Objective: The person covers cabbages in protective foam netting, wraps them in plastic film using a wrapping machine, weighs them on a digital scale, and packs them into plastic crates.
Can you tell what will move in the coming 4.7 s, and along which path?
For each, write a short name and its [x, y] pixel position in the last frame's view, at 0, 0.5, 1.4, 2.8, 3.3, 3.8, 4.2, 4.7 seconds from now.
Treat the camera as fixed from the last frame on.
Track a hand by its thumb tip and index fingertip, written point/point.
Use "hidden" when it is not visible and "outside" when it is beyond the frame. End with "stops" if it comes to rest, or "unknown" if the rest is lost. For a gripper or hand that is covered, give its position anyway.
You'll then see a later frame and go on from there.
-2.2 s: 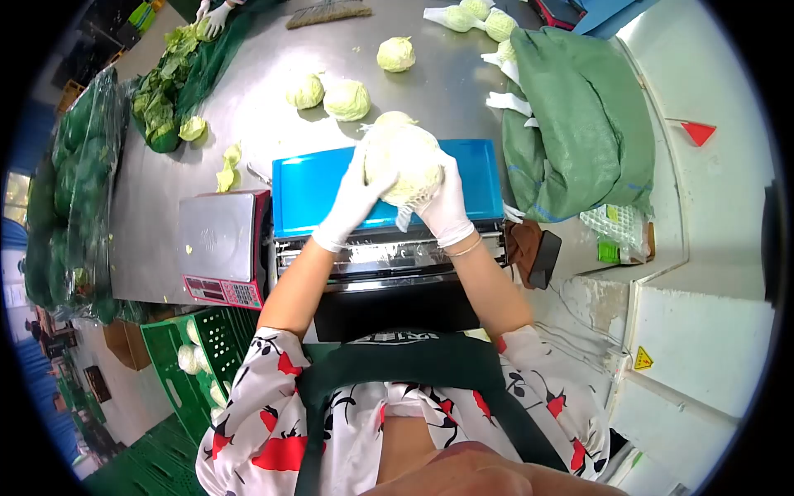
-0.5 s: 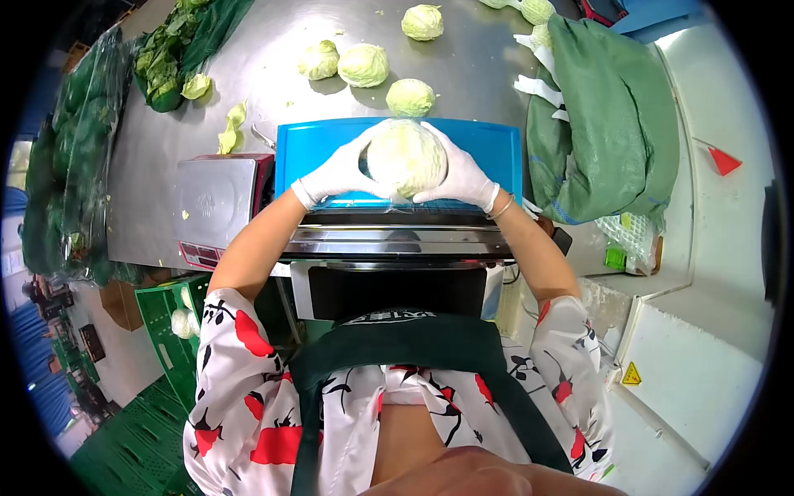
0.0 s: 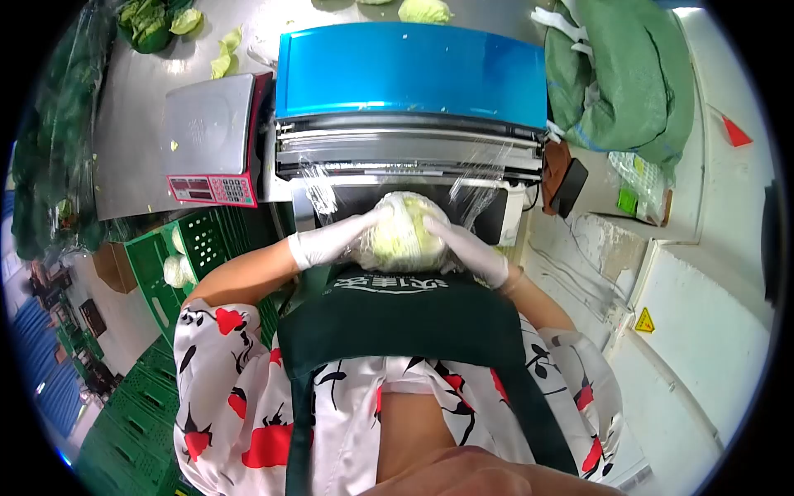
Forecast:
cabbage in foam net: [402, 232] [395, 220] [408, 255] hidden hidden hidden hidden hidden
pale green cabbage: outside outside outside outside outside [201, 81] [201, 118] [201, 118]
small pale green cabbage: [424, 11] [424, 11] [424, 11] [424, 11] [407, 9] [429, 2] [427, 13] [420, 17]
clear plastic film: [399, 192] [394, 215] hidden hidden hidden hidden hidden hidden
left hand: [388, 205]/[405, 211] [331, 246]/[340, 223] [352, 219]/[357, 190] outside outside [209, 65]/[200, 62] [129, 152]/[114, 159] [129, 164]/[108, 172]
right hand: [426, 216]/[416, 223] [464, 238]/[456, 239] [394, 224]/[384, 208] [511, 5]/[509, 9] [401, 18]/outside outside outside/[424, 9] [405, 6]/[422, 18]

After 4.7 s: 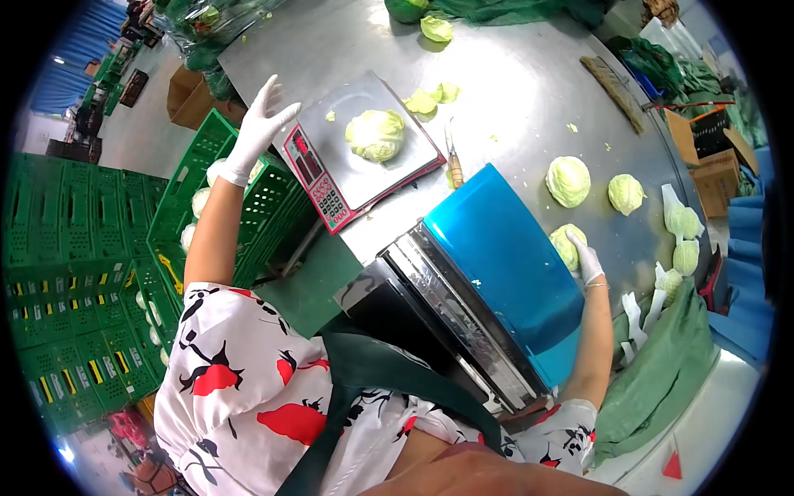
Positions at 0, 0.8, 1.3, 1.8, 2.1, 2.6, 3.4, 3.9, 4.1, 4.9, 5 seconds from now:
pale green cabbage: [375, 135] [352, 119] [250, 161] [202, 170] [215, 167] [362, 112] [508, 305] [533, 295] [522, 308] stops
small pale green cabbage: [567, 246] [468, 144] [370, 129] [362, 130] [374, 132] [441, 131] [474, 144] stops
white foam net sleeve: hidden hidden hidden hidden hidden hidden [637, 325] [653, 302] [604, 361] [429, 357] [425, 371]
left hand: [299, 106]/[275, 77] [350, 124]/[349, 112] [222, 168]/[247, 151] [170, 188]/[196, 159] [184, 186]/[211, 158] [347, 123]/[358, 97] [531, 199]/[550, 162] [532, 311]/[564, 280] [561, 285]/[581, 263] [455, 332]/[478, 344] [434, 366]/[451, 369]
right hand: [569, 232]/[566, 243] [454, 151]/[479, 125] [361, 149]/[396, 99] [356, 134]/[377, 79] [360, 147]/[381, 88] [427, 136]/[454, 115] [632, 295]/[636, 293] [681, 292]/[688, 283] [674, 313]/[675, 298] [458, 395]/[452, 374] [483, 407]/[474, 387]

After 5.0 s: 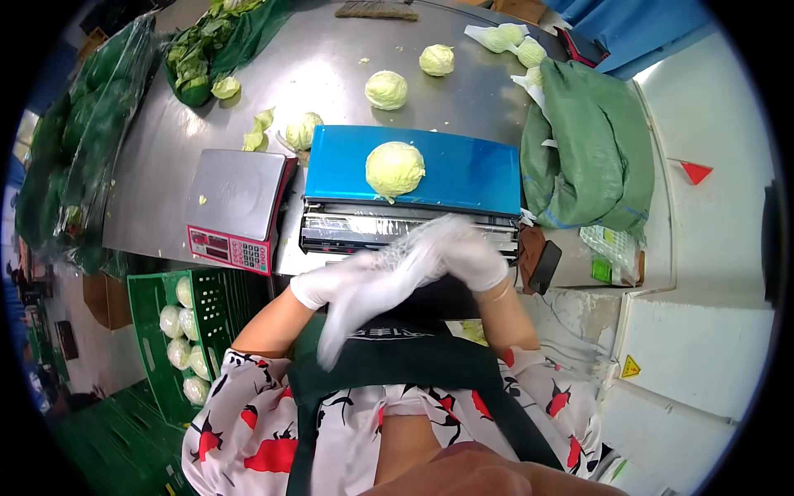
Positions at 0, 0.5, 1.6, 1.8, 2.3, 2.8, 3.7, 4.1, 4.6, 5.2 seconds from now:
pale green cabbage: [395, 169] [395, 169] [395, 169] [395, 169] [395, 169] [415, 171] [403, 296] [407, 324] [425, 320] [197, 371]
white foam net sleeve: [391, 273] [394, 171] [419, 174] [419, 174] [419, 174] [415, 170] [404, 297] [408, 325] [427, 319] [197, 371]
clear plastic film: hidden [402, 224] [402, 224] [397, 227] [401, 264] [413, 198] [396, 288] hidden hidden hidden
left hand: [380, 252]/[400, 248] [348, 163]/[355, 165] [384, 187]/[366, 153] [330, 220]/[309, 189] [345, 292]/[360, 285] [406, 197]/[404, 145] [365, 316]/[370, 298] [373, 332]/[378, 334] [370, 291]/[366, 265] [181, 383]/[182, 368]
right hand: [437, 236]/[416, 232] [438, 143]/[433, 164] [438, 184]/[458, 167] [475, 222]/[507, 210] [505, 297]/[495, 297] [427, 195]/[433, 150] [444, 314]/[440, 308] [440, 325]/[439, 335] [397, 298]/[388, 300] [271, 319]/[267, 320]

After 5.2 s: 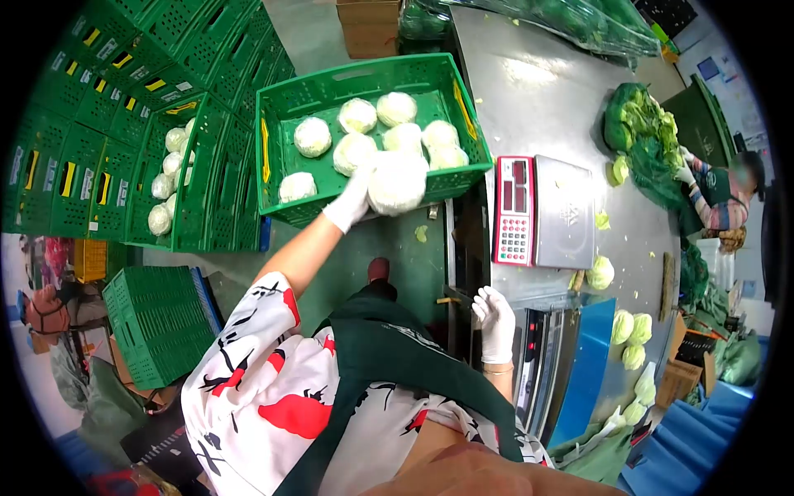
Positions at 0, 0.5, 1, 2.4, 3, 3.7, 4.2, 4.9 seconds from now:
pale green cabbage: [397, 182] [369, 173] [369, 173] [369, 173] [369, 173] hidden hidden hidden
white foam net sleeve: [397, 182] [369, 173] [369, 173] [369, 173] [369, 173] hidden hidden hidden
green plastic crate: [366, 139] [366, 139] [364, 150] [132, 182] [137, 168] stops
green plastic crate: hidden hidden hidden [247, 146] [247, 146] [323, 148] [348, 149] [361, 166]
left hand: [381, 161]/[396, 159] [324, 149]/[319, 137] [263, 145]/[259, 153] [85, 275]/[91, 272] [132, 255]/[141, 246] [199, 294]/[210, 297] [330, 186]/[329, 171] [338, 210]/[340, 203]
right hand: [495, 298]/[486, 288] [464, 208]/[454, 206] [467, 98]/[468, 107] [129, 89]/[138, 85] [126, 116]/[134, 113] [308, 127]/[315, 131] [341, 132]/[354, 124] [382, 163]/[398, 146]

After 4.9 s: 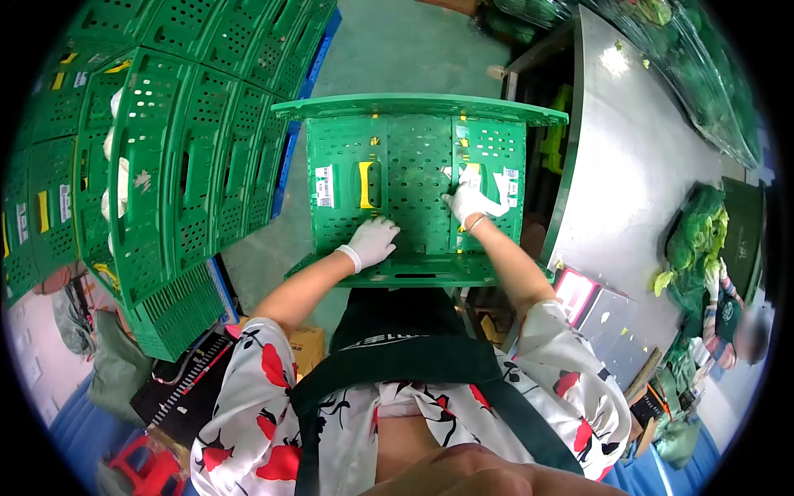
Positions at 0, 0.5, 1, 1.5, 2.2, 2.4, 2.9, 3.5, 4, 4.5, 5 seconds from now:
large pale green cabbage: hidden hidden [597, 407] [597, 407] [597, 407] [597, 407] [597, 407] [607, 364] [600, 379] [562, 417] [567, 408]
white foam net sleeve: hidden hidden hidden hidden hidden hidden hidden [572, 450] [545, 475] [541, 456] [525, 473]
green plastic crate: [418, 188] [423, 192] [433, 199] [452, 245] [541, 300] stops
left hand: [392, 250]/[392, 237] [338, 232]/[325, 238] [384, 283]/[382, 276] [391, 278]/[387, 273] [403, 258]/[404, 241] [482, 285]/[490, 268] [602, 371]/[619, 354] [612, 354]/[608, 336] [601, 380]/[606, 365] [564, 428]/[584, 417] [548, 453]/[553, 448]
right hand: [444, 191]/[464, 171] [533, 202]/[541, 200] [567, 194]/[556, 199] [590, 317]/[598, 310] [417, 437]/[413, 437] [456, 442]/[453, 442] [538, 438]/[543, 437] [564, 445]/[570, 446] [555, 464]/[561, 459] [559, 442]/[562, 443] [553, 451]/[555, 448]

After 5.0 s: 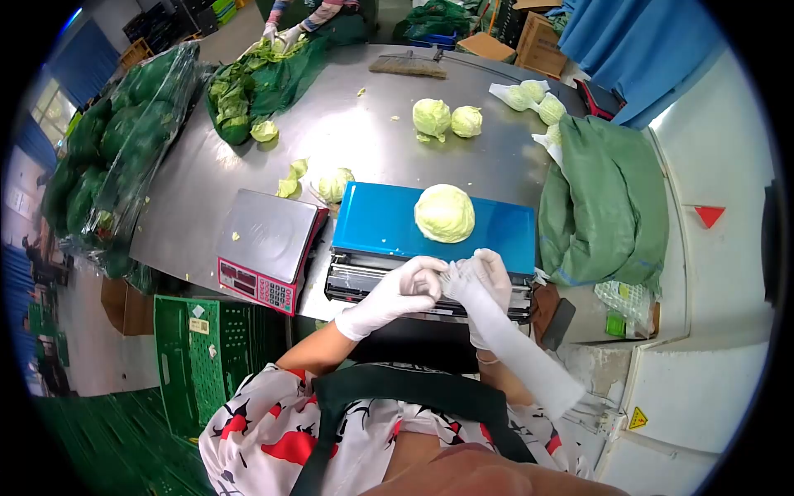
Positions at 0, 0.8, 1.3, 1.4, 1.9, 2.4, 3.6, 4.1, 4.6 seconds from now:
large pale green cabbage: [444, 213] [444, 213] [444, 213] [444, 213] [428, 228] [444, 241] [439, 235] [435, 257] [414, 355]
white foam net sleeve: [509, 335] [453, 309] [450, 216] [448, 211] [435, 217] [446, 226] [440, 227] [435, 257] [414, 355]
clear plastic film: [432, 289] [432, 289] [432, 289] [432, 289] [432, 289] [432, 289] [456, 248] [433, 287] [413, 338]
left hand: [438, 297]/[443, 277] [406, 303]/[423, 307] [412, 192]/[411, 189] [414, 184]/[419, 191] [414, 189]/[437, 194] [385, 221]/[378, 199] [395, 269]/[390, 205] [424, 273]/[423, 247] [399, 336]/[416, 351]
right hand: [469, 265]/[470, 255] [514, 293]/[485, 290] [499, 206]/[495, 211] [491, 197]/[482, 213] [478, 191]/[470, 190] [457, 244]/[480, 223] [509, 284]/[520, 231] [458, 269]/[454, 255] [440, 340]/[424, 348]

